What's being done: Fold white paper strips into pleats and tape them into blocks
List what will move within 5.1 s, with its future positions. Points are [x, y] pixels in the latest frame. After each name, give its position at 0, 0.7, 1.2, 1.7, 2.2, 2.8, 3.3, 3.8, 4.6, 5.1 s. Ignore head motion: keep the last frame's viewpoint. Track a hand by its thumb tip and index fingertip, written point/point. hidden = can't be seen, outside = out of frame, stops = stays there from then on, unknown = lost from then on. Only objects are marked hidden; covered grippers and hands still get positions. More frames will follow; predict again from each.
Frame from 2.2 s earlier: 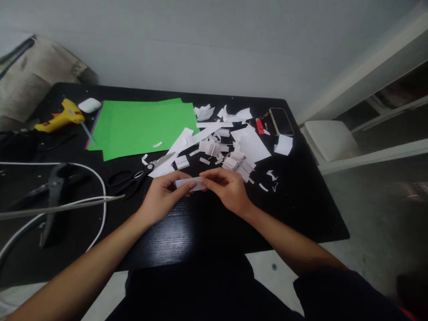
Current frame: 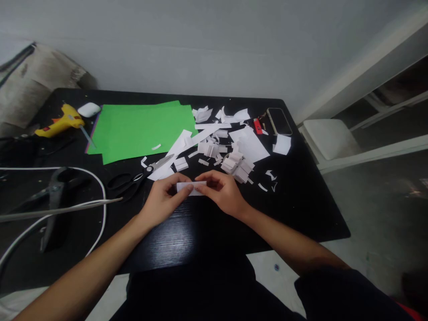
folded white paper rectangle: [191, 188] [191, 189] [191, 190] [193, 189] [194, 189] [195, 186] [194, 182] [195, 181] stops
left hand: [193, 186]/[191, 187] [195, 185]/[193, 187] [193, 186]/[191, 188] [195, 188]/[193, 189] [196, 186]/[195, 191] [199, 191]/[194, 196] [194, 185]/[190, 187] stops

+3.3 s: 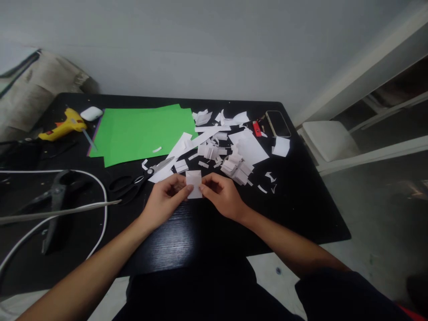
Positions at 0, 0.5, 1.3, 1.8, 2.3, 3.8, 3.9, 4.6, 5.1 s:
right hand: [199, 187]/[201, 188] [199, 184]/[201, 186] [197, 186]/[201, 188] [196, 186]/[202, 189] [195, 191]/[199, 179] [197, 187]/[202, 182] stops

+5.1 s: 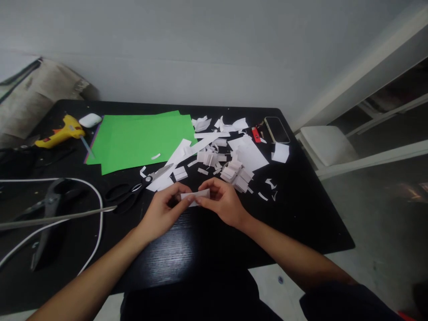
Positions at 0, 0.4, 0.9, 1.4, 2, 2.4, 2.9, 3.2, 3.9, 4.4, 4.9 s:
folded white paper rectangle: [195, 197] [194, 198] [196, 200] [199, 202] [193, 197] [197, 200] [194, 198] [192, 202] [192, 206] [192, 205] [196, 198]
left hand: [194, 196]/[191, 197] [192, 196]/[191, 198] [191, 198]/[189, 202] [193, 200]/[190, 205] [190, 195]/[187, 200] [192, 198]/[189, 203] [192, 198]/[189, 203] [195, 205]/[191, 209] [194, 207]/[194, 208] [191, 205]/[186, 209] [181, 195]/[178, 198]
right hand: [194, 201]/[200, 191] [191, 205]/[198, 193] [191, 208]/[199, 191] [193, 207]/[200, 191] [192, 206]/[197, 191] [194, 204]/[200, 204] [195, 204]/[200, 205] [195, 209]/[200, 208] [194, 213]/[201, 210] [196, 210]/[202, 207] [200, 204]/[203, 205]

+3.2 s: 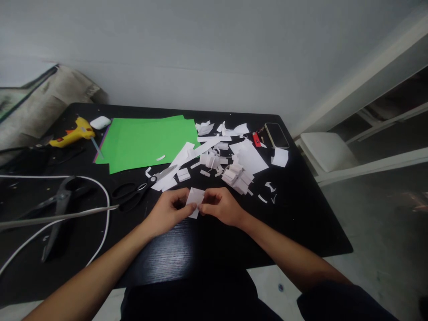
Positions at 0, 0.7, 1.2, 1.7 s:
left hand: [197, 205]/[193, 209] [196, 207]/[196, 208] [194, 205]/[188, 209] [184, 195]/[182, 198]

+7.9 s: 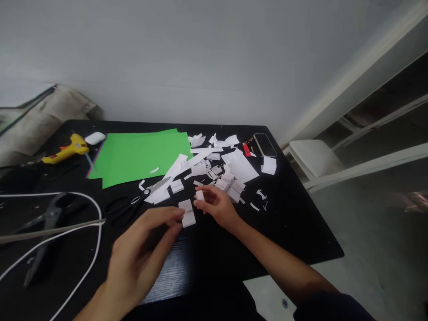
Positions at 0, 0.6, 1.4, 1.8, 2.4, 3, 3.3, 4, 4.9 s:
small folded white paper piece: [200, 196] [207, 204] hidden hidden [202, 208] stops
pleated white paper block: [231, 185] [231, 185] [231, 185] [231, 185] [231, 185] [231, 185] [231, 185] [238, 182] [218, 204]
long white paper strip: [167, 179] [167, 179] [164, 181] [151, 183] [144, 183] stops
small pleated white paper piece: hidden hidden [147, 183] [127, 175] [137, 195] stops
left hand: [170, 226]/[172, 212] [152, 210]/[155, 203] [142, 186]/[141, 190] [120, 178]/[123, 184] [132, 186]/[120, 169] [163, 189]/[167, 190] [161, 181]/[162, 170] [167, 189]/[172, 188] [167, 189]/[172, 188]
right hand: [194, 201]/[195, 190] [200, 203]/[191, 194] [204, 198]/[197, 193] [207, 191]/[205, 185] [212, 192]/[206, 185] [210, 196]/[206, 188] [209, 196]/[205, 190] [235, 186]/[240, 169] [239, 189]/[233, 182]

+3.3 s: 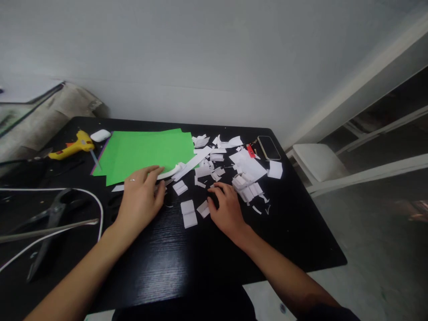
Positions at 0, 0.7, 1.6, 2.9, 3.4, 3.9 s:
pleated white paper block: [249, 188] [240, 185] [221, 206] stops
roll of tape: hidden hidden [240, 183] [206, 182] [204, 190] [201, 189]
black-handled scissors: [144, 199] [144, 199] [144, 199] [131, 203] [129, 215] [141, 210]
left hand: [165, 180]/[165, 169] [169, 189]/[174, 188] [170, 189]/[175, 188] [125, 211]/[125, 200] [108, 228]/[113, 219] [152, 225]/[152, 211]
right hand: [211, 197]/[207, 191] [237, 188]/[243, 171] [241, 191]/[236, 184] [210, 191]/[207, 172] [202, 207]/[203, 168] [199, 210]/[202, 171]

